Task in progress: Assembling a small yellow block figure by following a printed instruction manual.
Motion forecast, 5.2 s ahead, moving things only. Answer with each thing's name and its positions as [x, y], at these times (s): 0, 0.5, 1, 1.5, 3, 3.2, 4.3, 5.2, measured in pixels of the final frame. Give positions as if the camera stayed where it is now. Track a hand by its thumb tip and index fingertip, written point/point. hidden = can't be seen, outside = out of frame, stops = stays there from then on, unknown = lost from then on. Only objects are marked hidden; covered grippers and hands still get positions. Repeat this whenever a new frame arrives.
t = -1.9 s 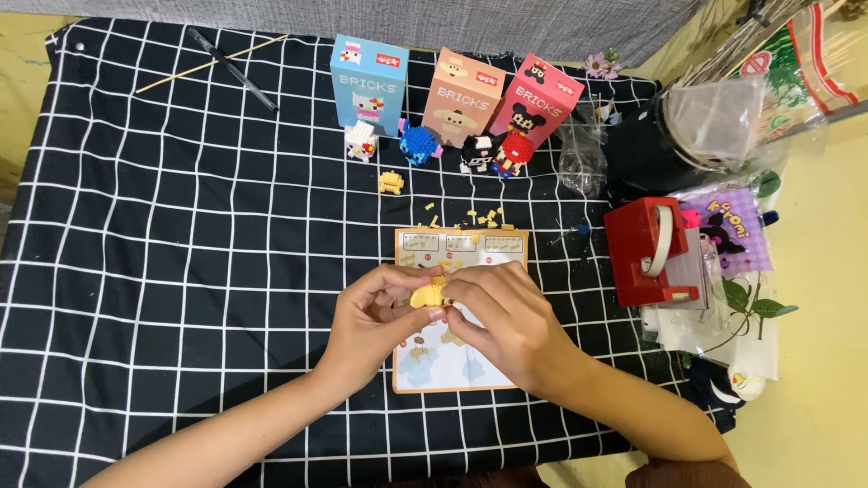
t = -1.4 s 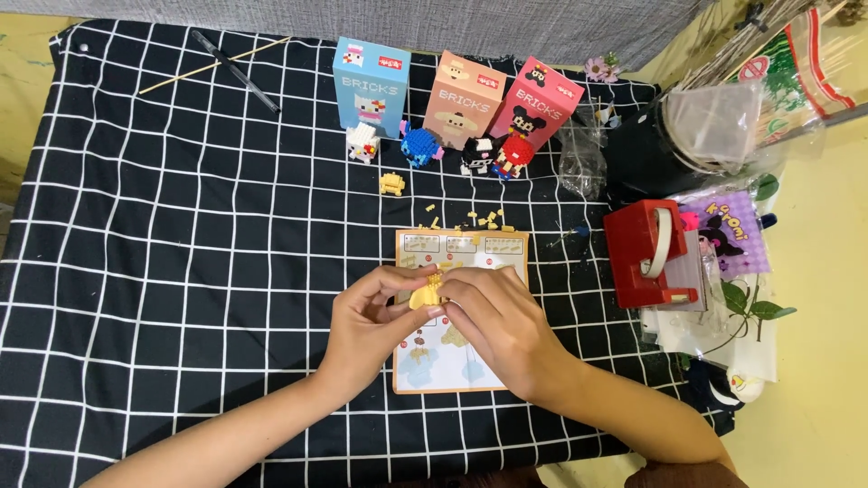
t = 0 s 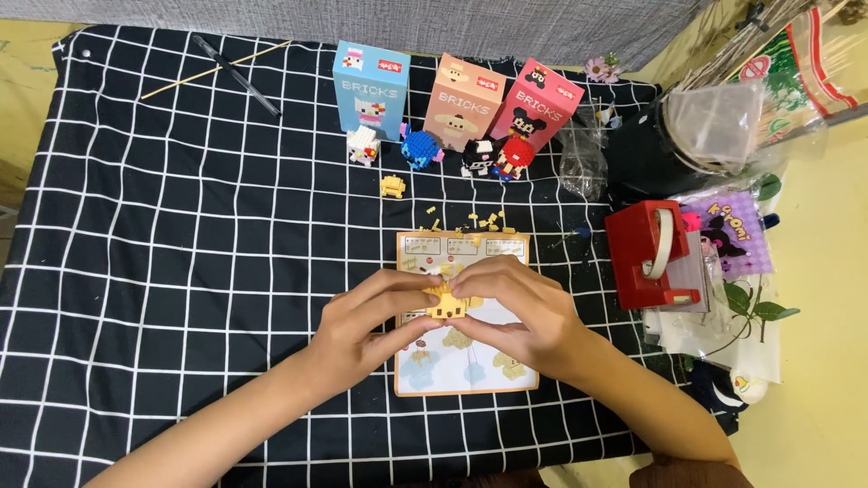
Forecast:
yellow block figure head: [446, 302] [447, 308] [446, 307] [438, 295] [415, 261] [415, 264] [440, 301] [448, 326]
left hand: [441, 323]/[444, 299] [440, 320]/[445, 308] [438, 319]/[441, 305] [429, 311]/[428, 275] [418, 287]/[416, 248] [418, 289]/[416, 249] [435, 323]/[441, 287] [443, 339]/[460, 311]
right hand: [449, 309]/[448, 295] [446, 316]/[444, 302] [442, 316]/[445, 303] [445, 309]/[441, 282] [467, 314]/[461, 322] [464, 315]/[460, 322] [485, 321]/[478, 311] [471, 333]/[469, 325]

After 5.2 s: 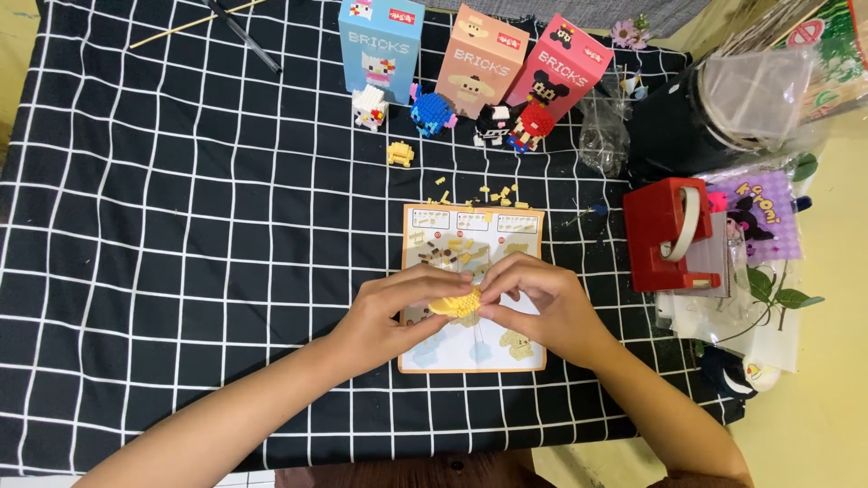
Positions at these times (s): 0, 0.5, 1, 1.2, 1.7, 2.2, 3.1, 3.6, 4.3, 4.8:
yellow block figure head: [457, 304] [460, 306] [460, 308] [460, 311] [459, 314] [457, 292] [396, 217] stops
left hand: [451, 316]/[472, 288] [451, 320]/[472, 298] [454, 322]/[472, 298] [453, 321]/[473, 300] [449, 322]/[472, 303] [457, 315]/[463, 272] [398, 235]/[395, 200] [406, 240]/[400, 205] stops
right hand: [481, 311]/[480, 303] [477, 322]/[467, 284] [482, 321]/[470, 286] [480, 321]/[468, 286] [480, 320]/[467, 287] [518, 260]/[505, 249] [461, 270]/[449, 263] [470, 259]/[464, 248] [506, 247]/[488, 235] [494, 265]/[473, 242]

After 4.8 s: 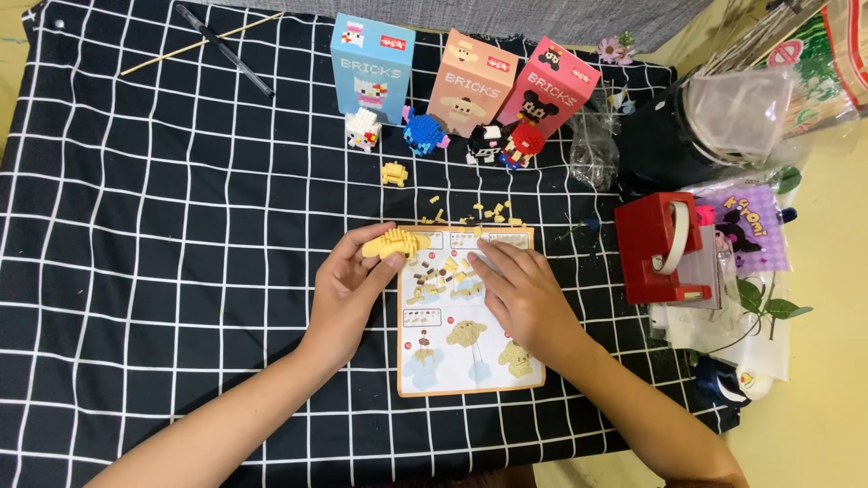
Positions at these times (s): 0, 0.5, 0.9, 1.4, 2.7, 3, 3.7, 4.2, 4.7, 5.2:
yellow block figure head: [395, 244] [396, 242] [395, 241] [394, 241] [381, 233] [380, 234] [404, 247] [430, 280] stops
orange-bordered instruction sheet: [469, 309] [467, 331] stops
left hand: [401, 260]/[394, 226] [405, 263]/[399, 227] [403, 261]/[397, 228] [403, 259]/[397, 226] [384, 248]/[379, 219] [384, 250]/[379, 219] [402, 266]/[397, 214] [424, 295]/[433, 251] stops
right hand: [489, 282]/[467, 261] [507, 249]/[498, 217] [515, 246]/[506, 222] [537, 234]/[526, 219] [531, 231]/[509, 225] [527, 227]/[505, 219] [439, 231]/[439, 231] [450, 278]/[449, 280] [448, 279]/[441, 282] [457, 279]/[444, 288]

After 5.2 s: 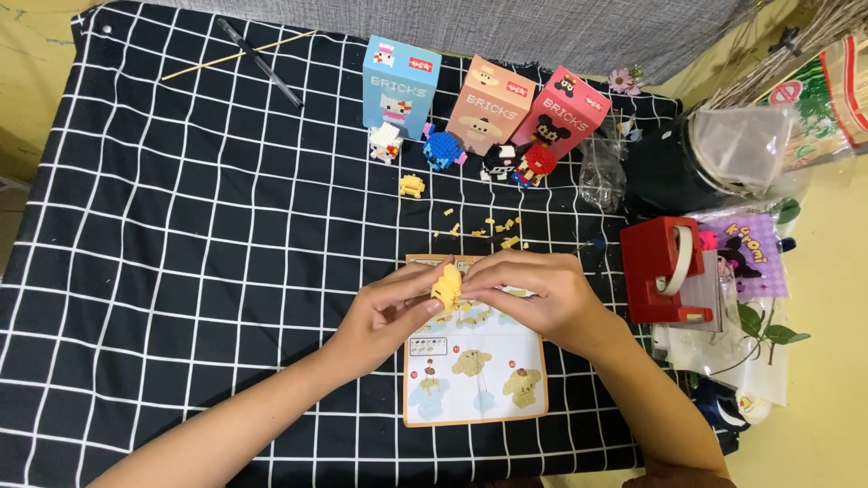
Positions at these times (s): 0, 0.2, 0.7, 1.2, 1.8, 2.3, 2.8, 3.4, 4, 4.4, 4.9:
yellow block figure head: [446, 287] [447, 288] [448, 290] [448, 293] [450, 302] [435, 284] [435, 275] stops
left hand: [436, 306]/[447, 257] [437, 308]/[448, 258] [439, 313]/[451, 265] [438, 314]/[453, 267] [433, 312]/[456, 279] [429, 299]/[438, 261] stops
right hand: [473, 286]/[460, 293] [473, 290]/[459, 291] [474, 292]/[460, 299] [470, 295]/[461, 300] [474, 294]/[461, 288] [465, 298]/[455, 272] [463, 284]/[453, 266] [511, 331]/[505, 348] [494, 327]/[491, 344] stops

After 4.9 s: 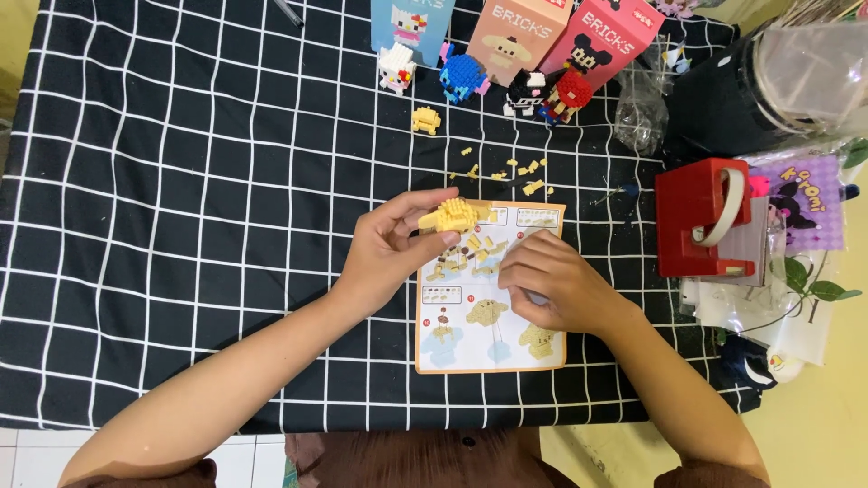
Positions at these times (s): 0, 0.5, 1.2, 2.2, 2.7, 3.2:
yellow block figure head: [453, 216] [450, 214] [436, 199] [465, 238] [468, 246] [465, 236]
tiny yellow brick: hidden hidden hidden [517, 266] [488, 258] hidden
left hand: [460, 246]/[457, 197] [457, 241]/[453, 190] [440, 225]/[435, 172] [459, 255]/[465, 212] [458, 262]/[471, 203] [454, 245]/[470, 196]
right hand: [509, 279]/[505, 293] [514, 251]/[506, 253] [480, 247]/[470, 244] [526, 269]/[518, 268] [493, 259]/[485, 261] [487, 239]/[480, 246]

